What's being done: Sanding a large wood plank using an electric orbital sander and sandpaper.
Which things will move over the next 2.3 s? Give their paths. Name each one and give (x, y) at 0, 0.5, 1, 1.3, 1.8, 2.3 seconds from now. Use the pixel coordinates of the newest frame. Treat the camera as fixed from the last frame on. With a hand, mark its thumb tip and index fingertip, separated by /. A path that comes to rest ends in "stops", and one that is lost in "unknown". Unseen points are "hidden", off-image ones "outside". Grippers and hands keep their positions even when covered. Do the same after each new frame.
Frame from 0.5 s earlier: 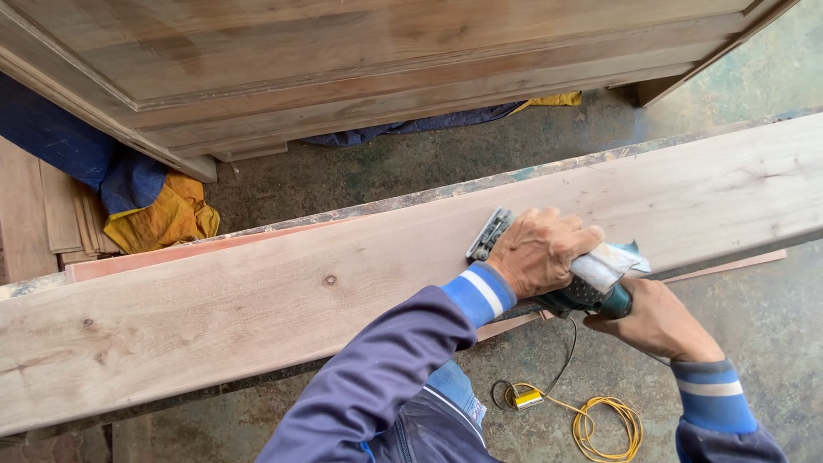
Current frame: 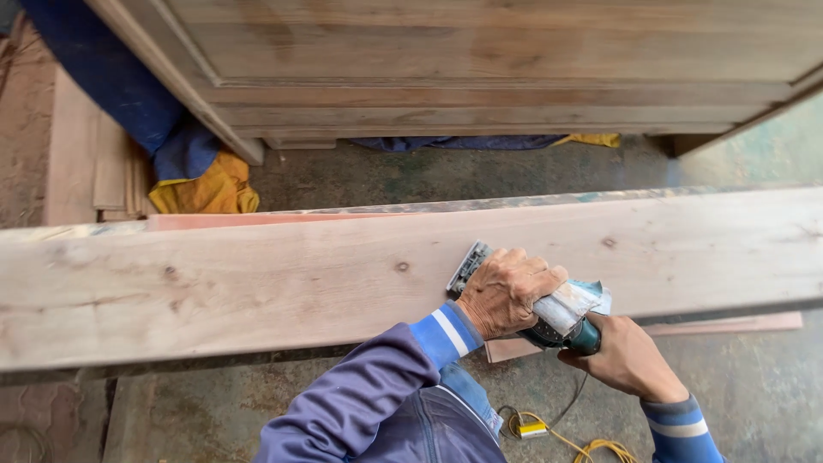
teal electric orbital sander: (538, 309) (406, 287) (298, 267) (370, 251) (480, 231) (499, 259)
folded grey-white sandpaper pieces: (570, 305) (395, 264) (267, 235) (349, 211) (300, 254) (249, 287)
left hand: (539, 299)/(560, 276) (376, 272)/(380, 244) (257, 243)/(248, 221) (337, 213)/(329, 195) (288, 254)/(288, 253) (241, 289)/(248, 285)
right hand: (560, 355)/(578, 334) (441, 312)/(448, 289) (338, 291)/(344, 261) (404, 272)/(409, 249) (514, 278)/(536, 271) (531, 311)/(555, 301)

